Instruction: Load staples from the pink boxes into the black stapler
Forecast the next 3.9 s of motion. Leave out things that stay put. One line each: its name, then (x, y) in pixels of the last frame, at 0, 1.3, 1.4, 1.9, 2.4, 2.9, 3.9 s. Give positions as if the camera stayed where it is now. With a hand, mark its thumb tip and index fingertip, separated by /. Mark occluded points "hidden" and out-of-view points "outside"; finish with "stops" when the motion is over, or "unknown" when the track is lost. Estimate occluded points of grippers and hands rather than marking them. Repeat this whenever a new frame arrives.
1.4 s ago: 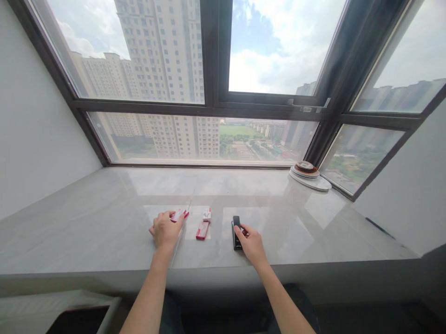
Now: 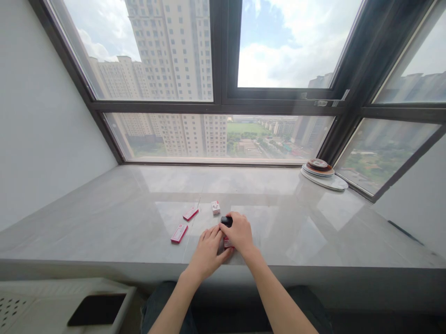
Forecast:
black stapler: (226, 224) (245, 221) stops
pink staple box: (229, 243) (232, 242) (231, 241) (229, 241) (231, 241) (230, 240) (176, 228)
left hand: (230, 248)/(229, 229) (226, 247)/(228, 234) (225, 247)/(228, 232) (223, 247)/(228, 232) (223, 247)/(227, 227) (223, 247)/(226, 227) (231, 235)/(230, 230)
right hand: (224, 222)/(227, 218) (232, 226)/(234, 226) (229, 225)/(230, 226) (230, 223)/(230, 224) (228, 223)/(229, 223) (231, 241)/(232, 242) (262, 219)/(260, 214)

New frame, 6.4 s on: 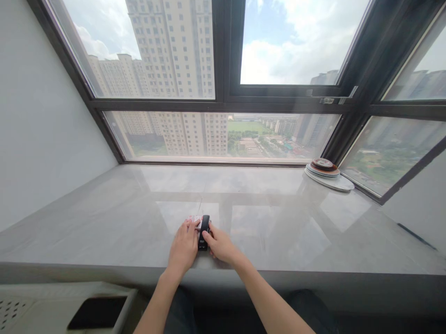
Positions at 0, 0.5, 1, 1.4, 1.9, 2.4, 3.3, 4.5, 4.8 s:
small white patterned box: (197, 223) (181, 217) stops
left hand: (197, 233)/(201, 222) (178, 222)/(183, 213) (225, 232)/(229, 221) (230, 236)/(232, 222) stops

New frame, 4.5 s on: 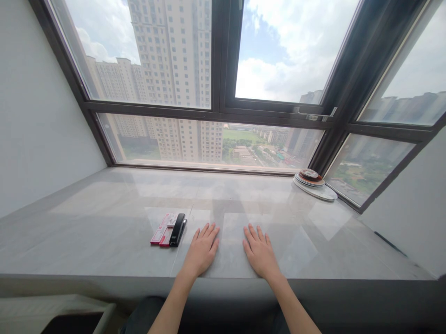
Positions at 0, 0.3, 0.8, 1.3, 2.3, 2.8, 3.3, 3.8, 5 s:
black stapler: (178, 230) (178, 230) (178, 230) (178, 230) (178, 230) (177, 231) (223, 231) (233, 228) (237, 228)
pink staple box: (166, 238) (166, 238) (166, 238) (166, 238) (166, 238) (166, 238) (166, 238) (166, 238) (238, 249)
left hand: (217, 240)/(221, 229) (217, 241)/(221, 228) (217, 240)/(220, 227) (217, 240)/(220, 225) (218, 241)/(219, 227) (211, 280)/(216, 262) (216, 260)/(217, 245) (226, 246)/(227, 233) (227, 255)/(228, 241)

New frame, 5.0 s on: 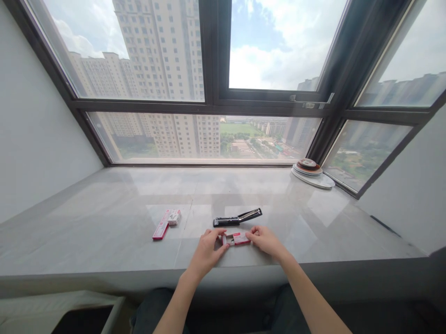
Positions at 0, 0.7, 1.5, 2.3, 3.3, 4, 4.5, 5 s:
black stapler: (237, 220) (237, 220) (237, 220) (237, 224) (230, 226) (244, 223) (240, 233) (234, 232)
pink staple box: (238, 239) (226, 239) (236, 240) (235, 241) (235, 241) (235, 242) (224, 241) (227, 244)
left hand: (227, 245)/(228, 232) (225, 245)/(227, 232) (224, 233)/(226, 231) (223, 236)/(221, 231) (224, 236)/(222, 231) (224, 246)/(240, 235) (223, 251)/(223, 223) (171, 224)/(166, 219)
right hand: (246, 233)/(249, 237) (231, 241)/(232, 242) (240, 243)/(239, 234) (227, 228)/(224, 227) (231, 222)/(234, 219) (241, 219)/(243, 216) (243, 229)/(239, 226) (244, 227)/(242, 223)

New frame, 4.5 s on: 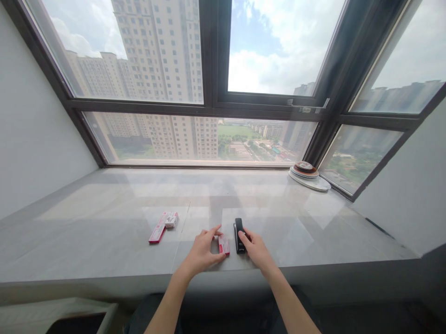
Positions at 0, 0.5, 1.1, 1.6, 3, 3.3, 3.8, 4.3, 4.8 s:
black stapler: (239, 236) (233, 235) (233, 236) (234, 235) (235, 235) (236, 235) (236, 235) (246, 229) (299, 221)
pink staple box: (224, 245) (227, 248) (227, 248) (227, 248) (227, 248) (227, 248) (230, 252) (242, 246) (299, 236)
pink staple box: (157, 234) (157, 231) (210, 242) (228, 246) (228, 246) (228, 246) (229, 249) (242, 244) (298, 234)
pink staple box: (164, 219) (164, 219) (164, 219) (164, 219) (227, 238) (228, 239) (228, 238) (240, 235) (295, 226)
small white patterned box: (171, 219) (171, 219) (171, 219) (171, 219) (171, 219) (171, 219) (214, 221) (235, 221) (286, 214)
left hand: (221, 255)/(222, 226) (169, 227)/(164, 222) (211, 250)/(211, 232) (202, 225)/(206, 214) (236, 255)/(233, 229) (214, 232)/(211, 218) (213, 217)/(212, 220) (237, 221)/(235, 222) (290, 212)/(281, 213)
right hand: (242, 232)/(238, 229) (243, 230)/(240, 226) (238, 233)/(236, 229) (239, 233)/(237, 229) (240, 234)/(236, 239) (239, 240)/(241, 229) (233, 255)/(234, 237) (248, 248)/(246, 239) (301, 239)/(296, 231)

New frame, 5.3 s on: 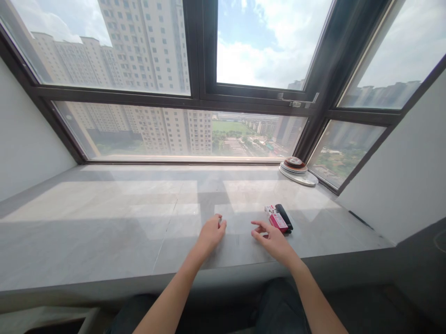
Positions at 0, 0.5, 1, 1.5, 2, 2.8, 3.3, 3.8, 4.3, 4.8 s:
left hand: (225, 221)/(223, 218) (183, 234)/(183, 226) (185, 237)/(184, 223) unknown
right hand: (257, 232)/(255, 221) (234, 233)/(233, 219) (233, 233)/(233, 219) unknown

